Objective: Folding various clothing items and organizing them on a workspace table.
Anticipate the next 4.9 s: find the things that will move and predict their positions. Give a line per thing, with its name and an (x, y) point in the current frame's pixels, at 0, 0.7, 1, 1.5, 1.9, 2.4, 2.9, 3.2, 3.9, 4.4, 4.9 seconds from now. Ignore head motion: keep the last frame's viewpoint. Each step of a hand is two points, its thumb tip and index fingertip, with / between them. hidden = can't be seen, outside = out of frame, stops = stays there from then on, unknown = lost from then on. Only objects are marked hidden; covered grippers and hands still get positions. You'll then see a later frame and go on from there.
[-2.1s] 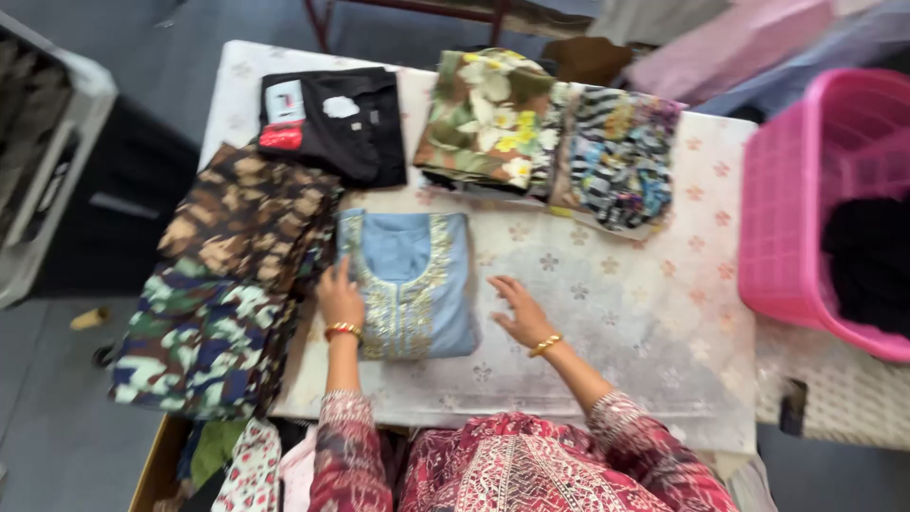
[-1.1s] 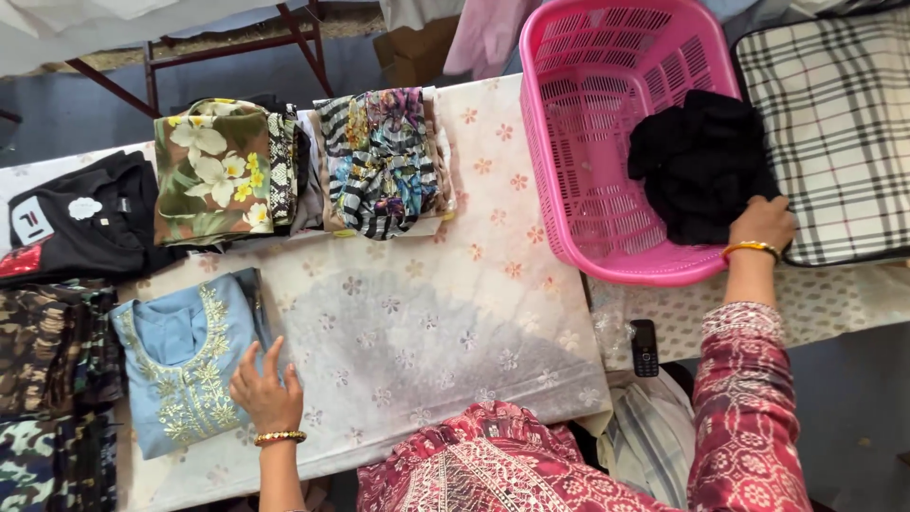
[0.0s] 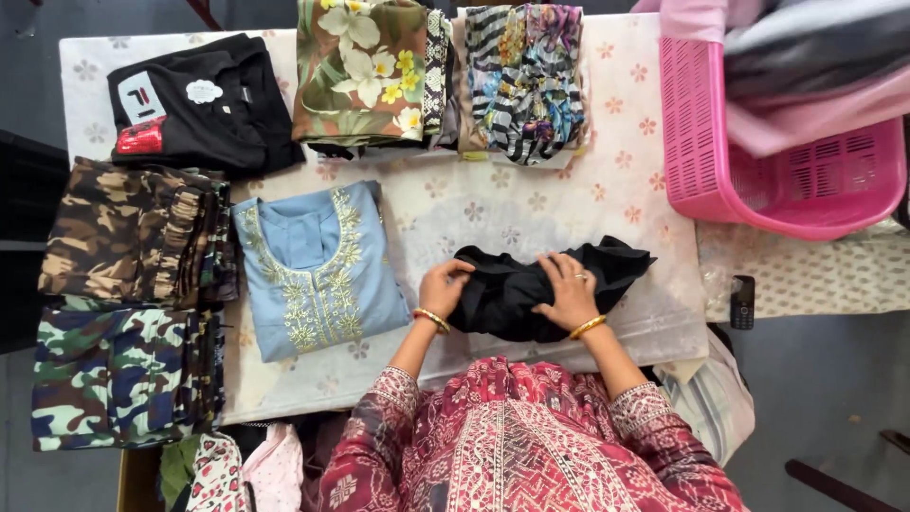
black t-shirt: (529, 292) (515, 257) (522, 257) (515, 245) (514, 239) (531, 232) (600, 238) (668, 225) (601, 286) (602, 275) (624, 250)
left hand: (470, 280)/(468, 264) (456, 260)/(415, 219) (453, 289)/(440, 250) (439, 261)/(399, 231) (517, 320)/(489, 263) (432, 259)/(441, 230) (457, 238)/(468, 227) (495, 196)/(497, 193) (426, 228)/(435, 217) (431, 242)/(444, 229) (469, 305)/(475, 304)
right hand: (537, 310)/(539, 258) (552, 283)/(553, 253) (539, 312)/(533, 286) (543, 310)/(538, 288) (577, 300)/(571, 274) (662, 253)/(666, 233) (826, 235)/(843, 229) outside (643, 394)/(617, 381) (699, 350)/(692, 335) (828, 58)/(840, 37)

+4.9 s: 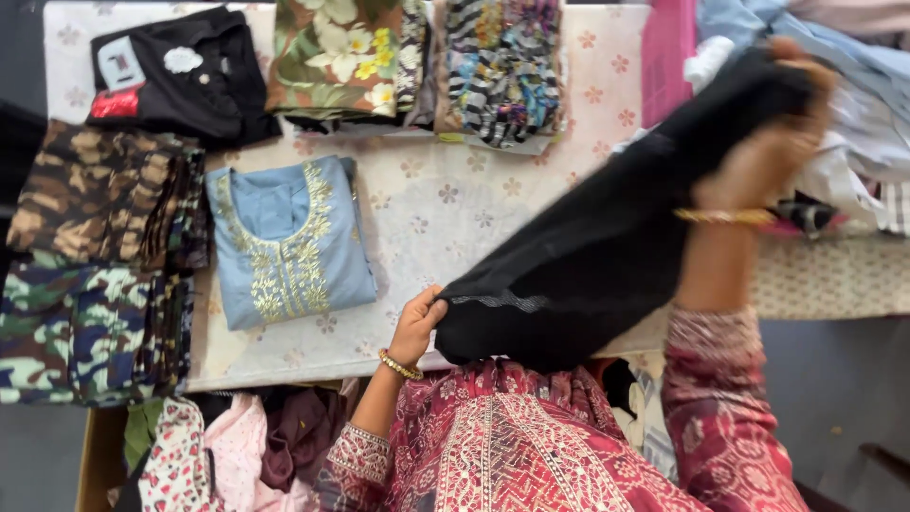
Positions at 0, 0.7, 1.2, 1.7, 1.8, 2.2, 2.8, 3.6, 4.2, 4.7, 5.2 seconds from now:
black t-shirt: (597, 256) (476, 240) (499, 244) (512, 257) (519, 252) (516, 251) (501, 251) (512, 245) (593, 112) (549, 218) (554, 243)
left hand: (447, 303)/(454, 303) (407, 344)/(388, 328) (403, 344)/(398, 334) (402, 351)/(393, 343) (422, 334)/(416, 307) (384, 248)/(382, 222) (398, 206)/(380, 179) (384, 192)/(386, 196) (338, 21)/(350, 18) (389, 275)/(388, 271) (441, 293)/(437, 274)
right hand: (791, 79)/(800, 59) (530, 279)/(524, 262) (588, 329)/(610, 291) (657, 337)/(658, 319) (644, 336)/(642, 320) (633, 337)/(632, 318) (629, 274)/(633, 259) (614, 214)/(622, 203) (810, 108)/(827, 97) (689, 289)/(684, 285) (658, 317)/(659, 290)

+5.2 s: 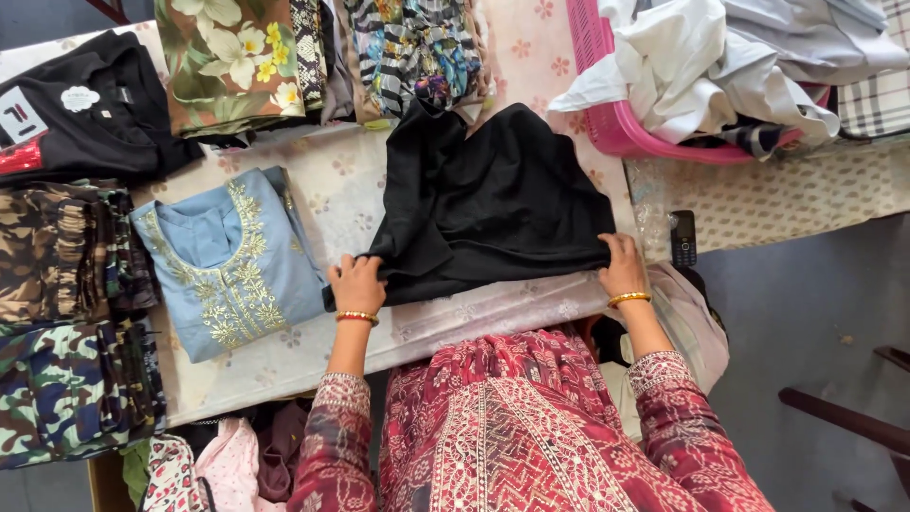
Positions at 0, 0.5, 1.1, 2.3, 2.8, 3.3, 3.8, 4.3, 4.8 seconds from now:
black t-shirt: (486, 210) (478, 216) (478, 222) (487, 230) (494, 224) (488, 230) (466, 231) (459, 233) (456, 233)
left hand: (383, 282)/(375, 264) (377, 270)/(367, 260) (370, 301)/(374, 298) (363, 309)/(351, 287) (382, 258)/(363, 230) (364, 312)/(349, 287) (379, 324)/(383, 305) (376, 314)/(378, 305) (390, 293)/(374, 279)
right hand: (606, 266)/(602, 238) (611, 277)/(608, 269) (614, 289)/(613, 275) (621, 266)/(631, 238) (624, 238)/(633, 215) (625, 260)/(640, 237) (449, 256)/(442, 240) (389, 280)/(389, 264) (429, 346)/(403, 322)

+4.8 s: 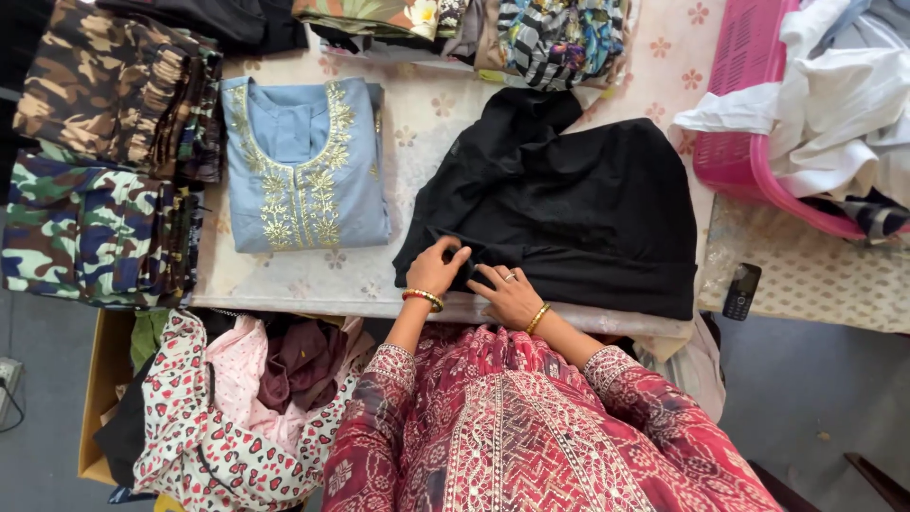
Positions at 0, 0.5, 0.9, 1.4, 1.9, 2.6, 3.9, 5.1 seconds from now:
black t-shirt: (552, 210) (558, 205) (559, 206) (565, 204) (563, 199) (567, 211) (542, 223) (535, 217)
left hand: (466, 250)/(450, 231) (443, 262)/(453, 227) (446, 257)/(442, 216) (447, 222)/(453, 208) (500, 114)/(490, 88) (454, 100)/(448, 97) (422, 206)/(417, 196) (424, 155)/(424, 134)
right hand: (486, 314)/(469, 283) (527, 264)/(519, 233) (531, 242)/(529, 239) (590, 230)/(593, 216) (661, 144)/(665, 128) (661, 158)/(659, 134) (668, 239)/(664, 231) (675, 205)/(692, 188)

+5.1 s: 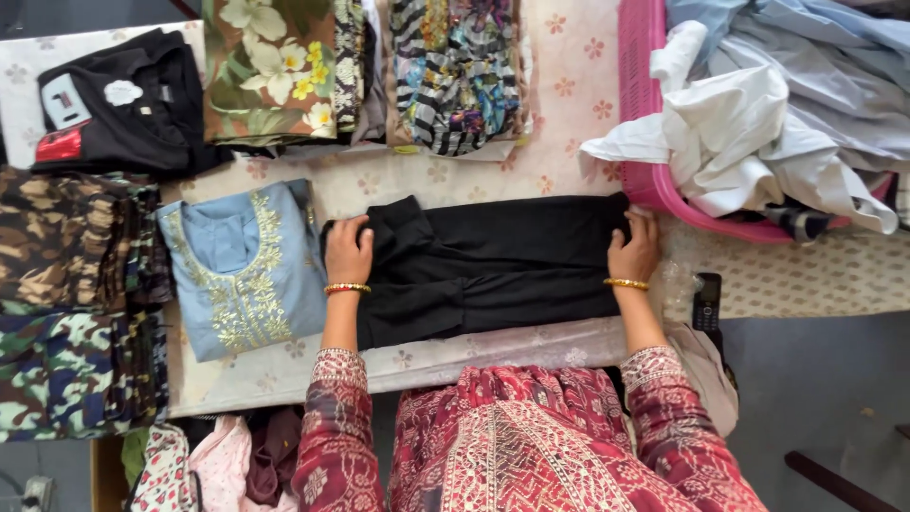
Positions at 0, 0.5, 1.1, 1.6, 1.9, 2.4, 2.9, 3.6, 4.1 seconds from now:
left hand: (364, 234)/(360, 215) (375, 233)/(364, 225) (373, 249)/(375, 235) (353, 229)/(344, 221) (369, 224)/(351, 201) (400, 264)/(389, 242) (377, 321)/(335, 319) (387, 330)/(380, 305) (363, 299)/(364, 281)
right hand: (615, 230)/(626, 212) (603, 222)/(623, 212) (608, 203)/(621, 194) (584, 197)/(585, 176) (589, 186)/(589, 166) (605, 239)/(633, 218) (607, 244)/(637, 240) (532, 278)/(530, 262) (433, 294)/(425, 290)

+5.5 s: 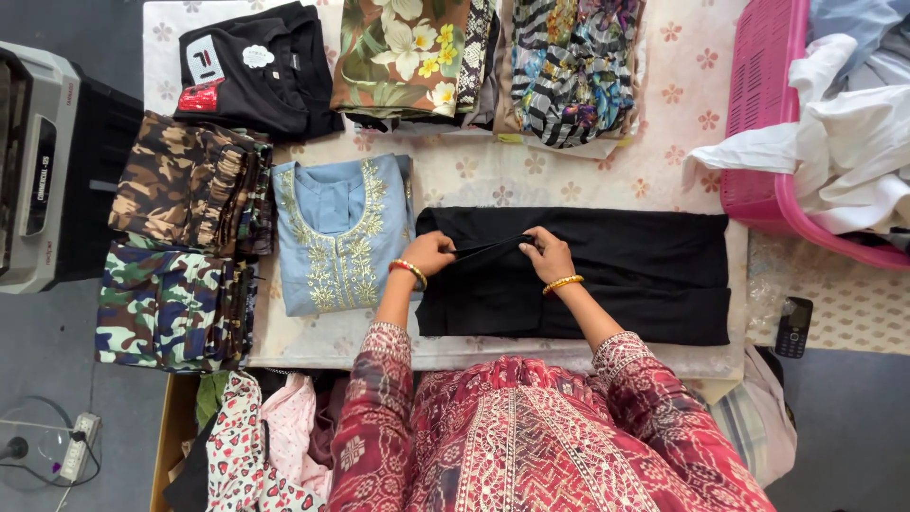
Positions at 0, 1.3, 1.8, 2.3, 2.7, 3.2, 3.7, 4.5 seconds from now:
black t-shirt: (572, 273) (548, 269) (548, 269) (561, 262) (568, 262) (575, 260) (575, 265) (557, 266)
left hand: (451, 256)/(450, 250) (485, 272)/(490, 230) (487, 266)/(500, 242) (487, 298)/(483, 282) (476, 290)/(470, 264) (465, 274)/(453, 245) (473, 273)/(470, 250) (494, 289)/(479, 257)
right hand: (522, 244)/(526, 235) (620, 271)/(620, 244) (716, 281)/(727, 263) (708, 303)/(714, 295) (712, 270)/(721, 256) (711, 291)/(737, 279) (684, 283)/(714, 257) (712, 261)/(723, 260)

